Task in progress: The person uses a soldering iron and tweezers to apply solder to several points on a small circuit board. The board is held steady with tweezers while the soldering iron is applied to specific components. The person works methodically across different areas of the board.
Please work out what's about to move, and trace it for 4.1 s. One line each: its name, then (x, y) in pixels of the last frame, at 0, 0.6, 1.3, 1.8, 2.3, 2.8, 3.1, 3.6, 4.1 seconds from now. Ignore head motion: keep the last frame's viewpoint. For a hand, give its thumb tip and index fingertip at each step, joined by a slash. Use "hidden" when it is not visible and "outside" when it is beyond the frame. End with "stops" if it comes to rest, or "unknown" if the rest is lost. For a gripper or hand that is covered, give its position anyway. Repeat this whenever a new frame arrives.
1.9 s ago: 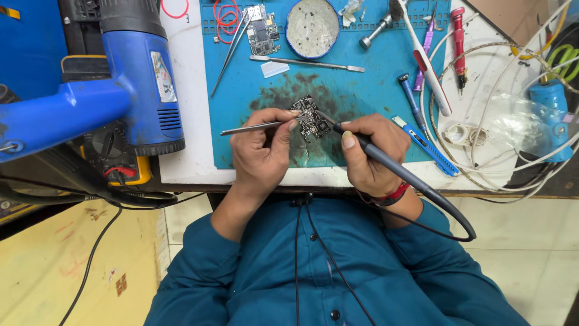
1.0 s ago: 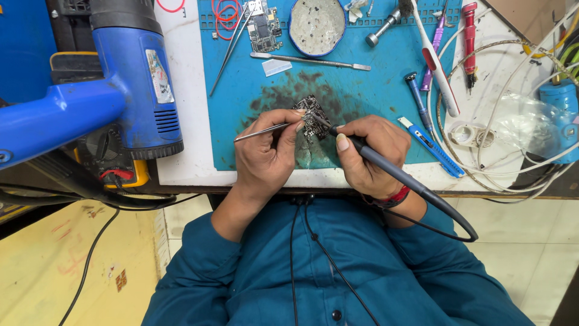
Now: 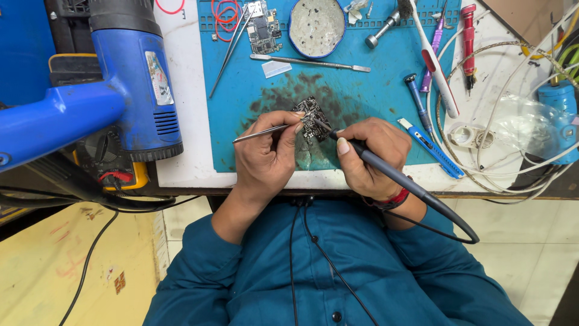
right hand: (341, 138)/(345, 135) (340, 139)/(343, 135) (339, 137)/(343, 134) (340, 140)/(342, 135) (338, 139)/(341, 134) (340, 139)/(343, 134) (340, 138)/(343, 133) (345, 127)/(358, 120) (345, 140)/(350, 139)

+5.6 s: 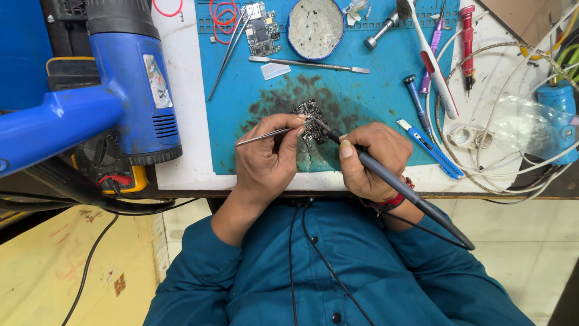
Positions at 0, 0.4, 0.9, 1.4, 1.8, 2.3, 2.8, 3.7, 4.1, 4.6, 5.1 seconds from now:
flat metal tweezers: (271, 134) (270, 134) (270, 134) (270, 135) (270, 135) (270, 134) (268, 135) (271, 135) (271, 135) (272, 134) (281, 141)

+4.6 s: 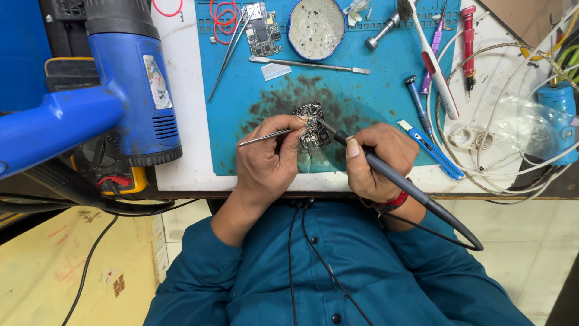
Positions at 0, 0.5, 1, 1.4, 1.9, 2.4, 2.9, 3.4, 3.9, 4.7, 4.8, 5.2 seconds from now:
grey soldering iron: (384, 168) (385, 171) (383, 171) (377, 169) (374, 168) (376, 166) (333, 143) (354, 147) (383, 161) stops
flat metal tweezers: (272, 135) (281, 141) (281, 142) (281, 144) (281, 144) (272, 136) (250, 140) (251, 115) (259, 119) (262, 120) stops
small black circuit board: (313, 125) (312, 125) (312, 125) (310, 120) (309, 118) (310, 118) (302, 114) (309, 127) stops
left hand: (301, 127)/(297, 121) (308, 132)/(304, 126) (309, 131)/(304, 126) (309, 132)/(304, 127) (309, 131)/(304, 126) (303, 130)/(298, 122) (281, 133)/(271, 124) (286, 109)/(280, 103) (291, 114)/(284, 110) (295, 116)/(289, 112) stops
right hand: (351, 139)/(356, 143) (353, 142)/(359, 145) (350, 141)/(357, 145) (346, 138)/(351, 141) (343, 138)/(350, 140) (348, 136)/(353, 134) (316, 132)/(316, 116) (329, 127)/(349, 105) (346, 136)/(350, 138) stops

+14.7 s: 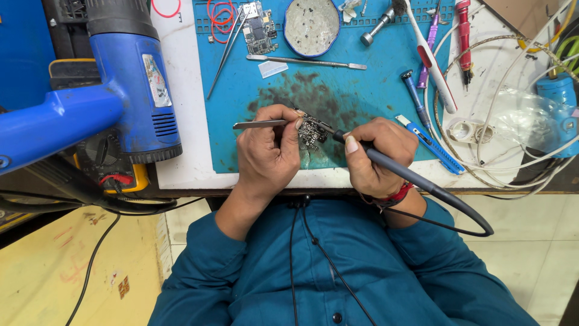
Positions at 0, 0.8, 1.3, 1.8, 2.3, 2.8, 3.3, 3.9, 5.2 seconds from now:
grey soldering iron: (386, 162) (387, 164) (388, 164) (388, 163) (388, 163) (388, 163) (388, 161) (328, 153) (380, 167)
flat metal tweezers: (268, 123) (268, 123) (268, 123) (269, 123) (269, 124) (268, 123) (268, 123) (218, 139) (251, 156)
small black circuit board: (312, 130) (312, 131) (312, 131) (312, 131) (312, 131) (312, 130) (312, 130) (298, 121) (308, 119)
left hand: (299, 118)/(293, 115) (298, 118)/(294, 114) (299, 118)/(293, 115) (298, 118)/(294, 114) (299, 119)/(294, 115) (299, 118)/(293, 115) (299, 117)/(293, 114) (251, 129)/(238, 122) (280, 146)/(274, 134)
right hand: (350, 137)/(354, 139) (350, 140)/(356, 141) (352, 139)/(357, 141) (353, 138)/(357, 141) (352, 139)/(358, 142) (352, 138)/(356, 141) (354, 131)/(357, 135) (306, 146)/(306, 119) (356, 155)/(368, 138)

